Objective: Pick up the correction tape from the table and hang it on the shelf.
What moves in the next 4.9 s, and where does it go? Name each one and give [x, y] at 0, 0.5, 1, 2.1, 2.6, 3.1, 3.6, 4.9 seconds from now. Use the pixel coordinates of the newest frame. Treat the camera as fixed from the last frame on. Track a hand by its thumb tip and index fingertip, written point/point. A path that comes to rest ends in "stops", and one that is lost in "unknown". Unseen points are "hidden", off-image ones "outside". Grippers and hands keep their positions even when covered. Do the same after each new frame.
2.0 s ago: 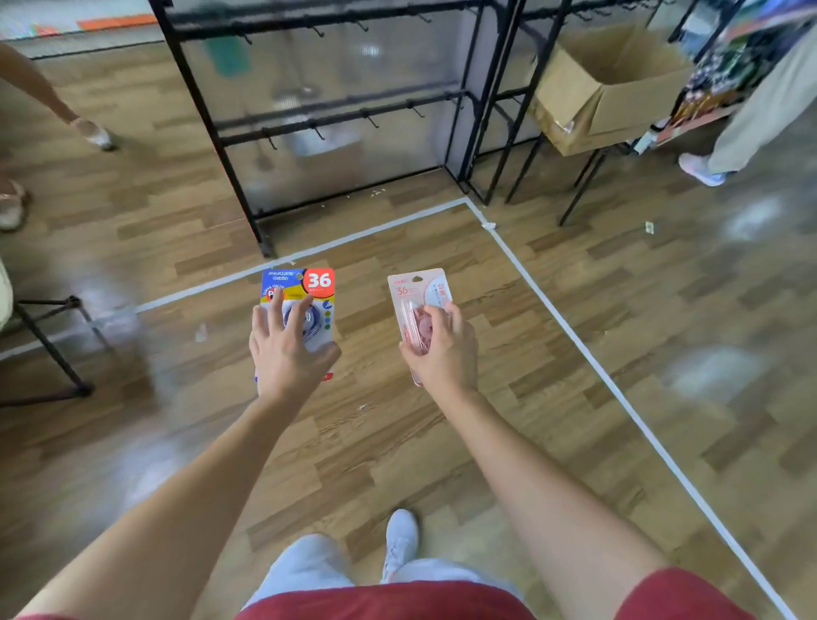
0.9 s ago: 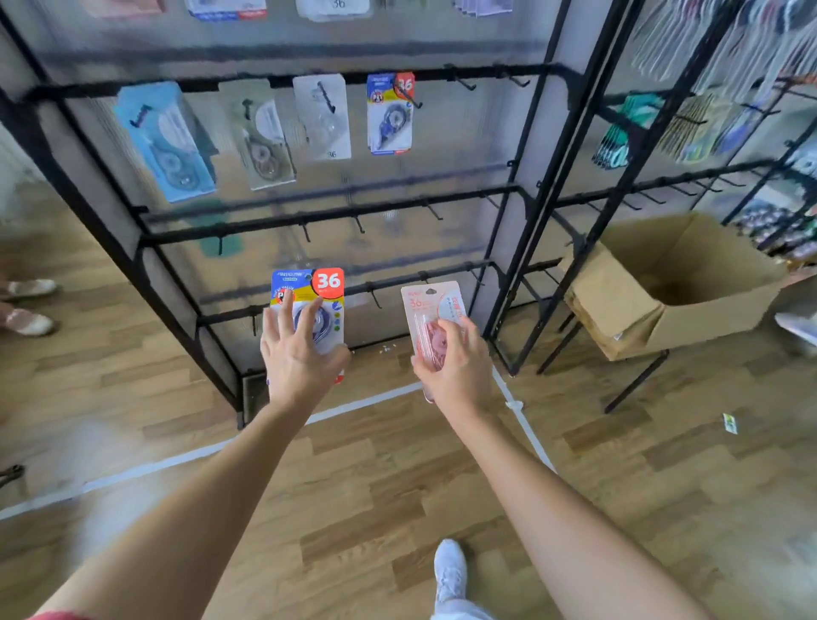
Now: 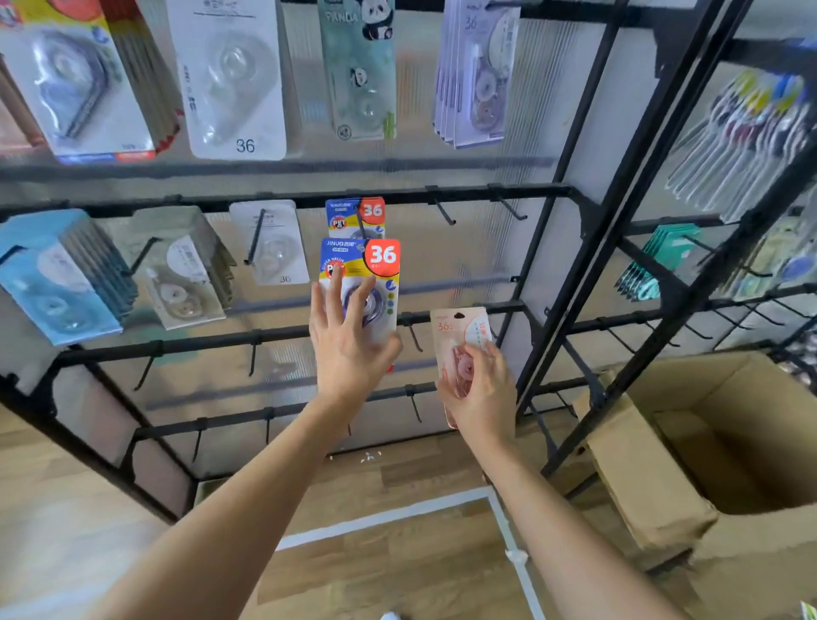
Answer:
blue and yellow correction tape pack: [359, 302] [367, 298] [360, 252] [360, 242] stops
pink correction tape pack: [463, 363] [452, 324] [462, 286] [433, 307] [423, 335] [245, 308] outside outside
left hand: [393, 335]/[371, 280] [397, 329]/[380, 283] [387, 265]/[362, 222] [327, 301]/[297, 261] [273, 341]/[237, 284] [135, 317]/[84, 256] outside outside
right hand: [437, 381]/[464, 349] [430, 346]/[452, 317] [442, 308]/[461, 281] [412, 336]/[434, 298] [396, 361]/[422, 313] [248, 331]/[290, 273] [19, 231]/[56, 173] outside

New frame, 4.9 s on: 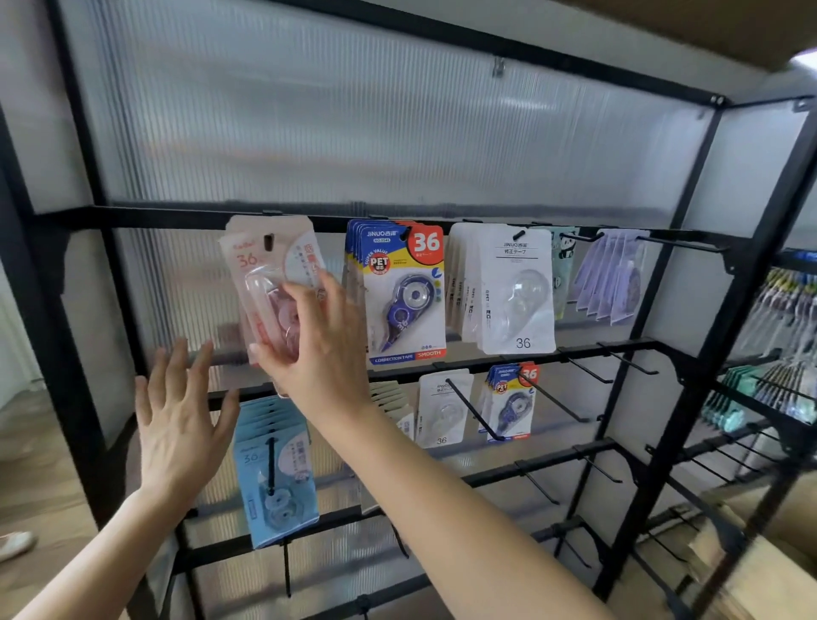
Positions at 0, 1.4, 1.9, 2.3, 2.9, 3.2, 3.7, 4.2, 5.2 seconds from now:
pink correction tape pack: [277, 302] [321, 321] hidden hidden hidden hidden hidden hidden hidden
left hand: [234, 389]/[205, 343] outside/[319, 597] outside unknown
right hand: [253, 344]/[289, 289] outside/[467, 550] outside unknown

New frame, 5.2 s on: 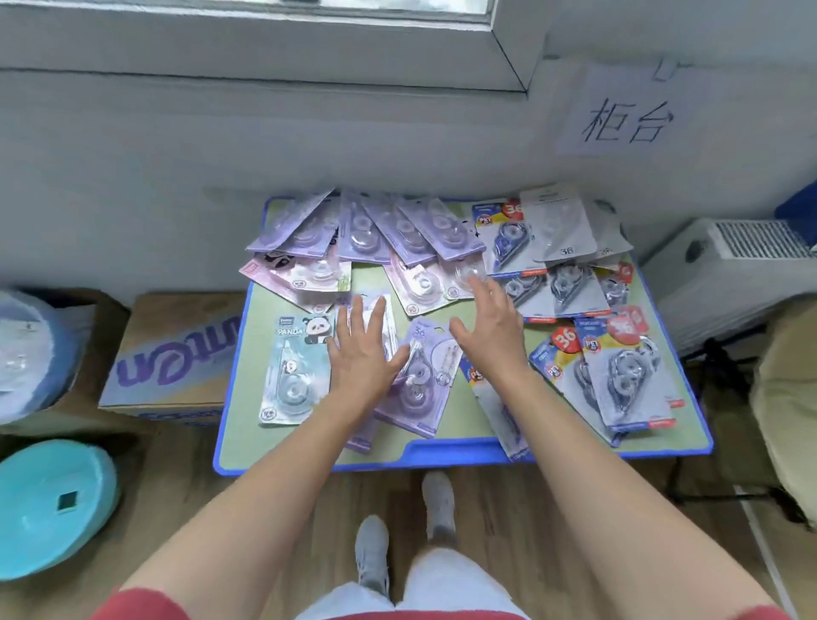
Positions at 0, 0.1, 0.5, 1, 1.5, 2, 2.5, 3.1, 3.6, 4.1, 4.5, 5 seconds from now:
purple correction tape pack: [370, 330] [370, 330] [370, 330] [373, 327] [373, 334] [395, 388] outside outside hidden hidden hidden hidden
purple correction tape pack: [448, 229] [448, 229] [448, 229] [436, 226] [446, 248] [514, 380] outside outside hidden hidden hidden hidden
left hand: [405, 340]/[376, 294] [404, 335]/[373, 292] [403, 338]/[374, 298] [406, 344]/[384, 327] [407, 352]/[388, 329] [422, 416]/[420, 375] outside/[623, 611] outside unknown
right hand: [453, 316]/[471, 272] [451, 296]/[469, 256] [432, 251]/[447, 212] [420, 244]/[433, 207] [428, 269]/[450, 227] [483, 402]/[531, 367] outside unknown

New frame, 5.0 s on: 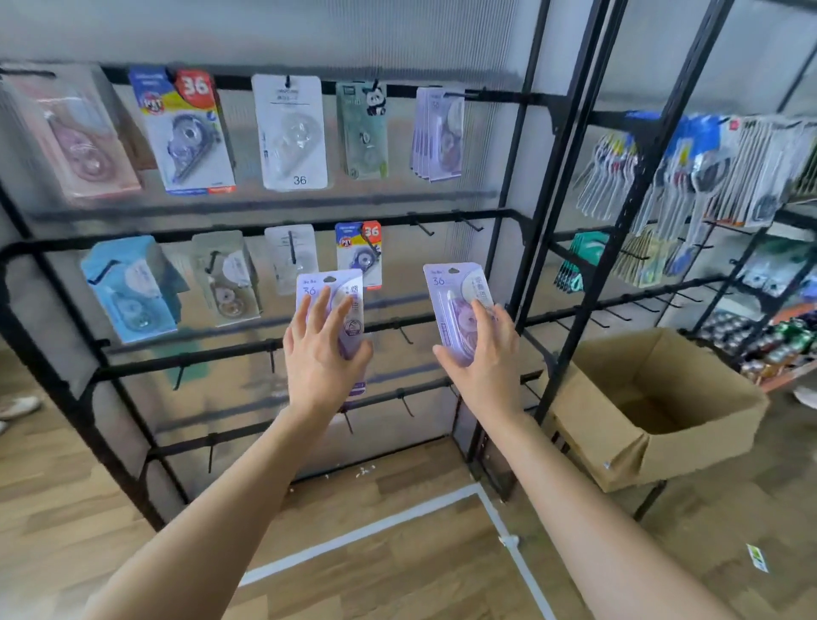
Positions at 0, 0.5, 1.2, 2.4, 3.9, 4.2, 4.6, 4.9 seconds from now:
purple correction tape pack: [331, 330] [353, 235] [360, 177] [438, 153] [448, 136] stops
purple correction tape pack: [461, 317] [476, 175] [483, 134] [467, 114] hidden hidden hidden hidden
left hand: [365, 339]/[349, 296] [386, 241]/[369, 211] [392, 180]/[372, 150] [467, 162]/[455, 125] [476, 161]/[464, 120] [462, 186]/[449, 160] [399, 276]/[382, 245] [349, 340]/[323, 309]
right hand: [434, 345]/[471, 303] [452, 207]/[484, 178] [455, 165]/[484, 137] [483, 193]/[493, 160] [481, 184]/[489, 152] [476, 214]/[483, 182] [431, 293]/[430, 261] [395, 346]/[389, 313]

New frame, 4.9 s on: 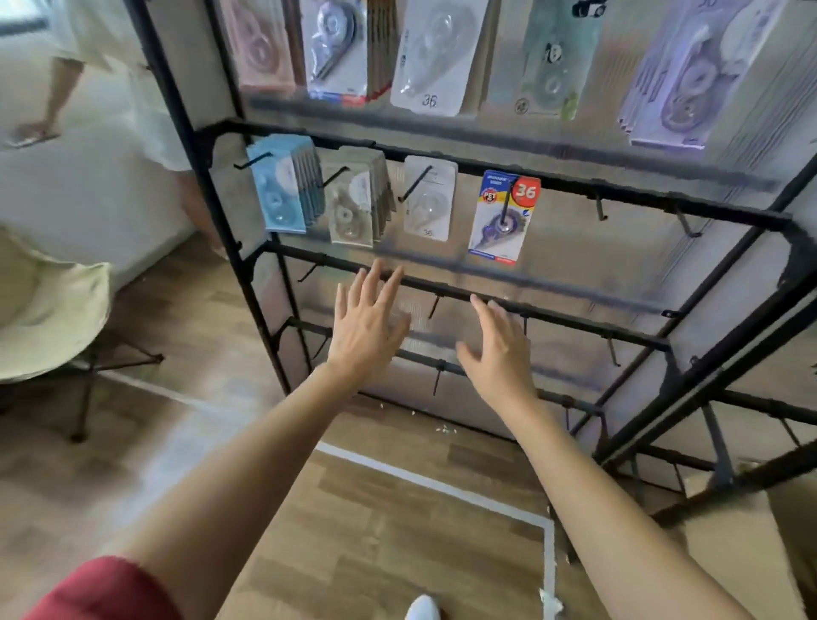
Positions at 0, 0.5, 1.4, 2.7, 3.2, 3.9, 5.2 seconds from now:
left hand: [407, 311]/[396, 264] [177, 582]/[153, 518] unknown
right hand: [459, 342]/[475, 299] [272, 552]/[277, 479] outside unknown

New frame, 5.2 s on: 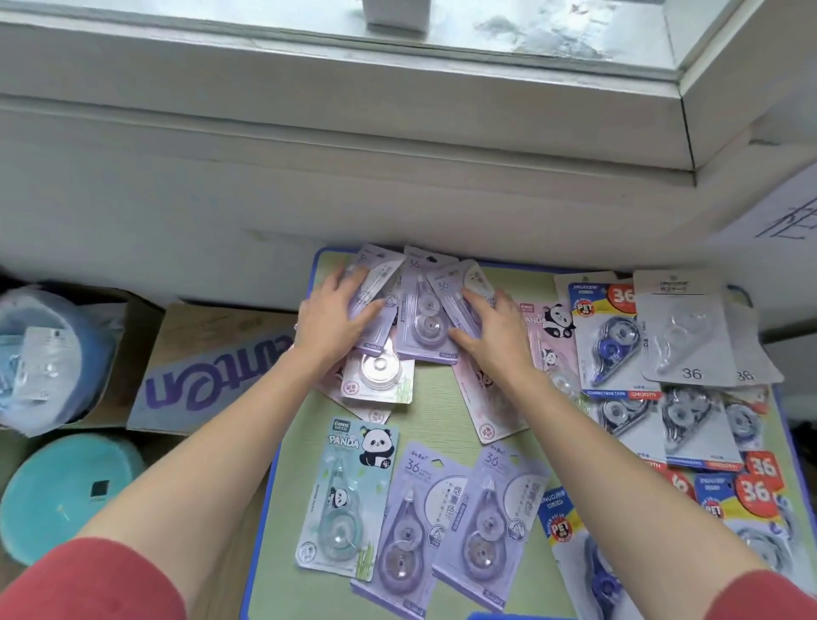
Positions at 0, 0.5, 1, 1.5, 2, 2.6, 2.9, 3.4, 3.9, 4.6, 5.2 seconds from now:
purple correction tape pack: [361, 284] [361, 302] [370, 345] [429, 400] outside outside outside hidden hidden hidden hidden
purple correction tape pack: [465, 302] [465, 296] [478, 349] [540, 473] outside outside outside hidden hidden hidden hidden
left hand: [379, 296]/[363, 264] [384, 320]/[367, 281] [397, 370]/[369, 318] [448, 442]/[440, 379] outside outside outside unknown
right hand: [449, 324]/[465, 283] [445, 316]/[460, 290] [454, 370]/[479, 324] [509, 486]/[558, 445] outside outside outside unknown

